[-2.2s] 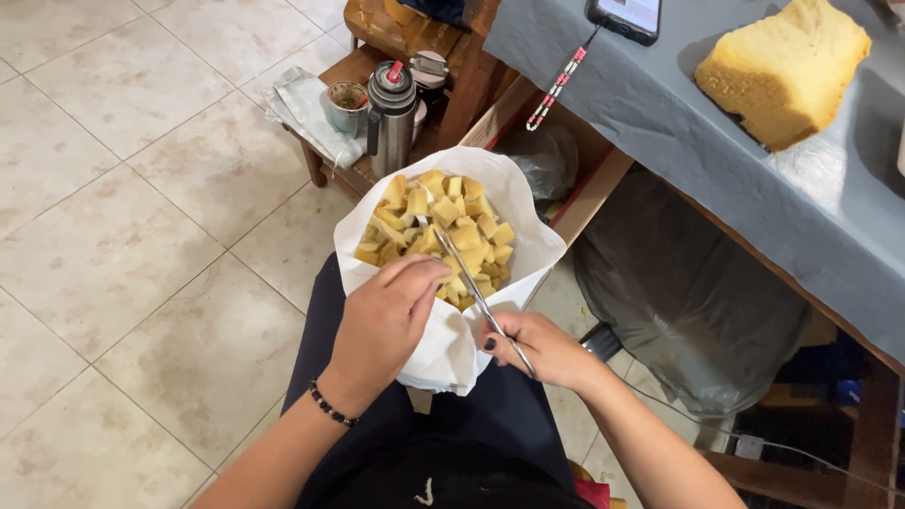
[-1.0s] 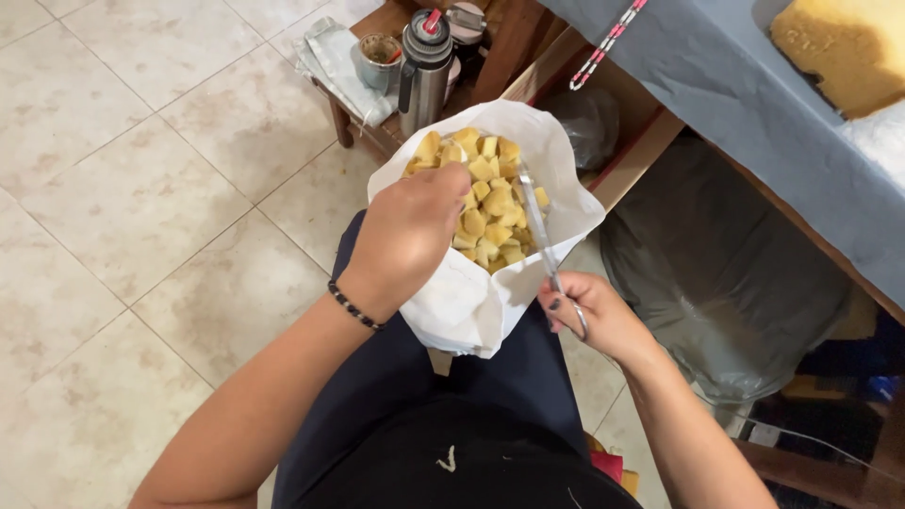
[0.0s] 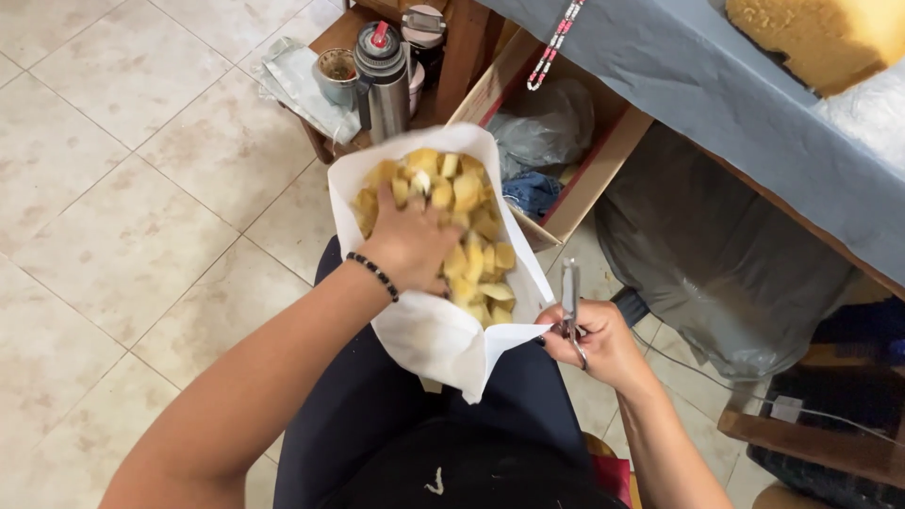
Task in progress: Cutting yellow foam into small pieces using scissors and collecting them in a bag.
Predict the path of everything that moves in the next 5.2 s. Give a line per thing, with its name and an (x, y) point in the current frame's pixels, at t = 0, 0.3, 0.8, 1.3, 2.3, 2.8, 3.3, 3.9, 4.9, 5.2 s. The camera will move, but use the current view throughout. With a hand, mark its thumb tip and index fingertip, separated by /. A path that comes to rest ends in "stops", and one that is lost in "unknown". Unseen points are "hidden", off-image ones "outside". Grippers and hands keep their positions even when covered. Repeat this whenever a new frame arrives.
metal scissors: (571, 308) (565, 302) (567, 304) (568, 316) (569, 322) (584, 318) (540, 324) (565, 323) (618, 325) (614, 326)
white bag of foam pieces: (438, 257) (439, 256) (444, 264) (444, 278) (440, 274) (450, 274) (437, 284) (432, 280) (445, 274) (445, 274)
left hand: (450, 292)/(462, 236) (445, 295)/(465, 260) (447, 317)/(469, 317) (442, 318)/(494, 320) (466, 284)/(458, 216) (454, 320)/(459, 297) (441, 344)/(454, 317) (436, 327)/(455, 254) (391, 302)/(384, 282) (355, 323)/(354, 311)
right hand: (533, 339)/(537, 328) (528, 337)/(532, 325) (525, 343)/(529, 331) (529, 354)/(529, 347) (527, 362)/(529, 352) (539, 345)/(543, 335) (501, 350)/(504, 341) (524, 360)/(527, 351) (573, 360)/(570, 352) (570, 363)/(567, 355)

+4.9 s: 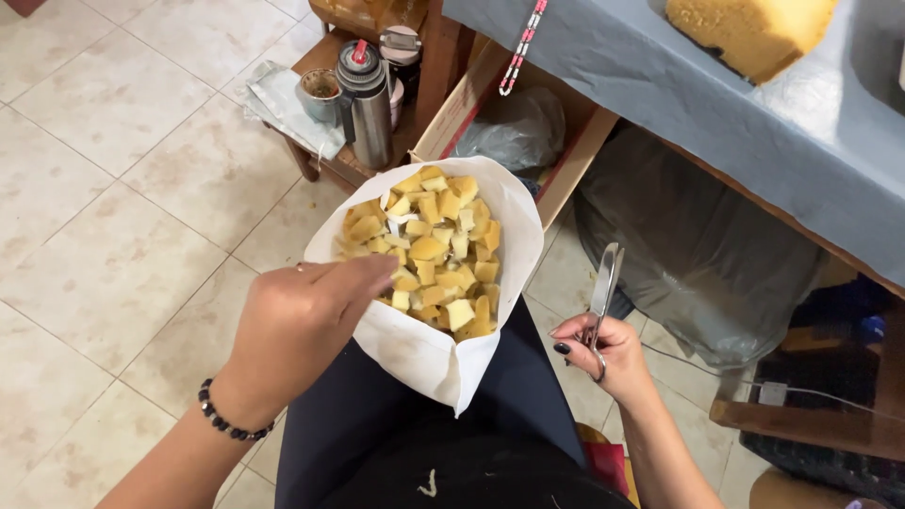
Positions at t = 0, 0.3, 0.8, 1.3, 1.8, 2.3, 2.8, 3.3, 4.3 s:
metal scissors: (601, 304) (597, 305) (607, 292) (625, 294) (602, 287) (609, 285) (636, 300) (585, 296) (564, 255)
left hand: (386, 283)/(378, 265) (354, 304)/(352, 292) (337, 438)/(364, 419) (316, 300)/(302, 293) (293, 249)/(277, 235) (341, 390)/(302, 347) (329, 375)/(311, 334) (355, 342)/(348, 312) (371, 273)/(339, 247)
right hand: (562, 341)/(558, 333) (559, 343)/(556, 336) (568, 334)/(565, 326) (584, 330)/(586, 326) (565, 321)/(566, 317) (569, 315)/(575, 311) (591, 326)/(594, 326) (568, 309)/(561, 335) (539, 282)/(536, 274)

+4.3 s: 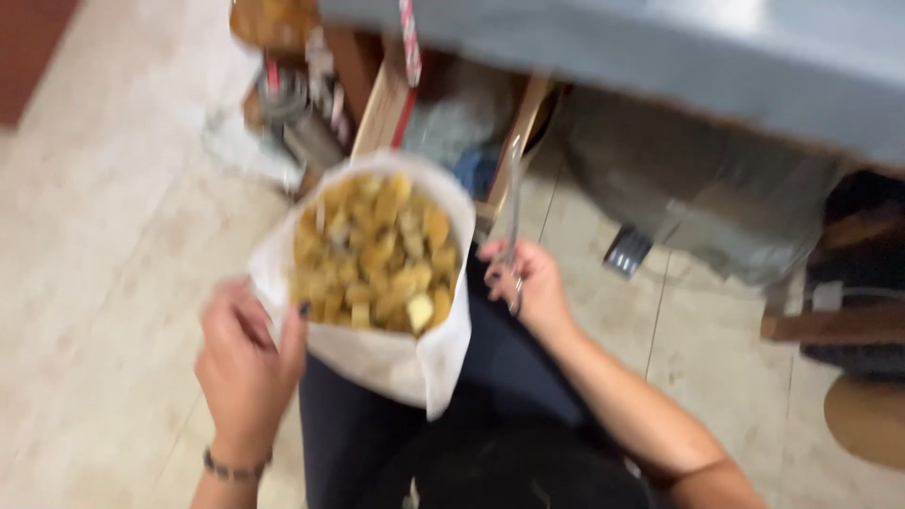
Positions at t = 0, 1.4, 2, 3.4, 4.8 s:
metal scissors: (512, 233) (713, 230) (460, 183) (490, 229) (474, 343)
large yellow foam slab: hidden outside (293, 218) (204, 187) (154, 208)
left hand: (297, 312)/(257, 297) (468, 131)/(480, 88) (303, 334)/(302, 345) (347, 286)/(348, 217) (252, 327)/(215, 245)
right hand: (492, 268)/(489, 260) (682, 242)/(616, 212) (394, 242)/(408, 249) (407, 284)/(416, 258) (462, 381)/(451, 339)

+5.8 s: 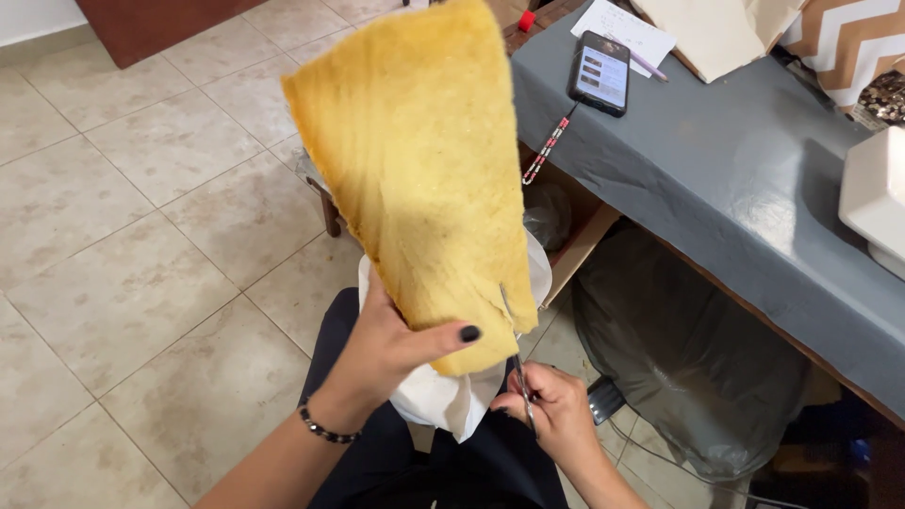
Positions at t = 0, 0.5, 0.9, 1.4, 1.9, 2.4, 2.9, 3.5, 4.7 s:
metal scissors: (519, 365) (514, 370) (515, 367) (505, 370) (501, 355) (503, 357) (582, 414) (574, 386) (545, 349)
large yellow foam slab: (421, 184) (437, 239) (436, 234) (437, 264) (439, 274) (451, 295) (443, 277) (469, 319) (480, 335)
left hand: (465, 321)/(428, 236) (472, 325)/(468, 273) (475, 324)/(467, 261) (453, 295)/(423, 229) (451, 313)/(436, 265) (391, 286)/(360, 157) (412, 270)/(410, 203) (440, 293)/(444, 234) (474, 325)/(460, 293)
right hand: (491, 405)/(525, 403) (498, 400)/(513, 404) (489, 400)/(495, 400) (498, 409)/(520, 412) (483, 408)/(504, 392) (504, 414)/(522, 394) (575, 479)/(616, 448) (567, 449)/(616, 410) (537, 407)/(555, 367)

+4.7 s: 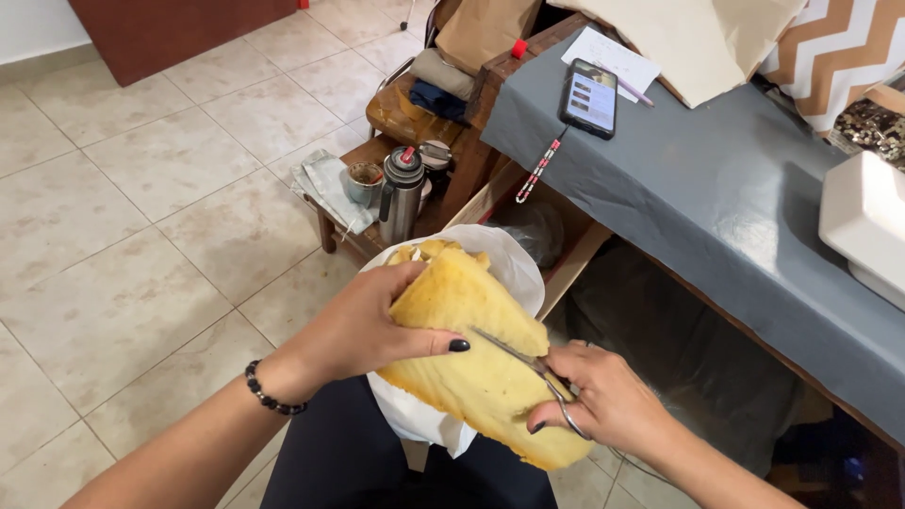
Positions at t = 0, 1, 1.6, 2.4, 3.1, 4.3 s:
metal scissors: (537, 368) (548, 346) (544, 339) (513, 333) (505, 341) (623, 308)
large yellow foam slab: (474, 353) (504, 360) (482, 368) (475, 389) (452, 394) (510, 301)
left hand: (467, 344)/(454, 312) (461, 311)/(468, 273) (470, 313)/(443, 324) (474, 331)/(439, 341) (452, 349)/(483, 296) (473, 234)/(511, 144)
right hand: (530, 426)/(548, 386) (537, 408)/(578, 380) (551, 402)/(579, 370) (519, 394)/(547, 361) (503, 398)/(536, 364) (595, 319)/(609, 329)

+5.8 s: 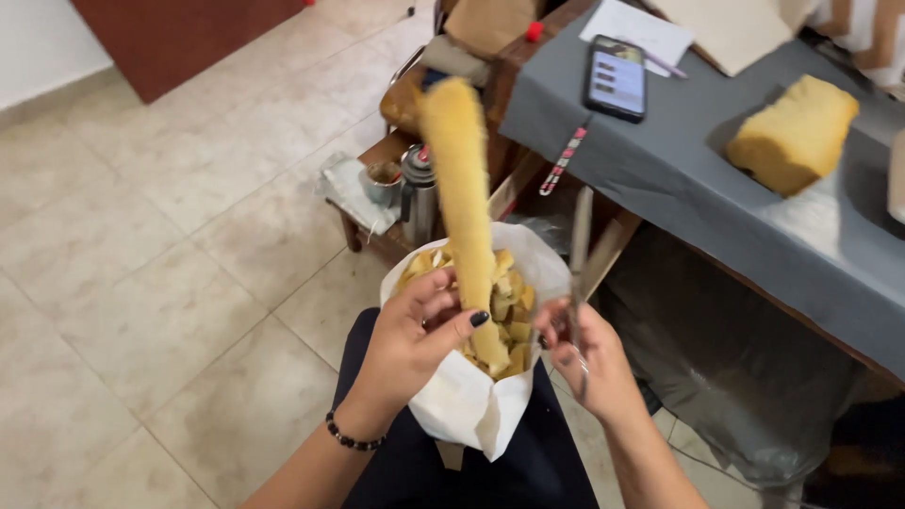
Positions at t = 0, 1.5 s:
metal scissors: (577, 294) (528, 413)
long yellow foam strip: (467, 223) (429, 246)
right hand: (556, 341)/(542, 314) (529, 448)/(537, 452)

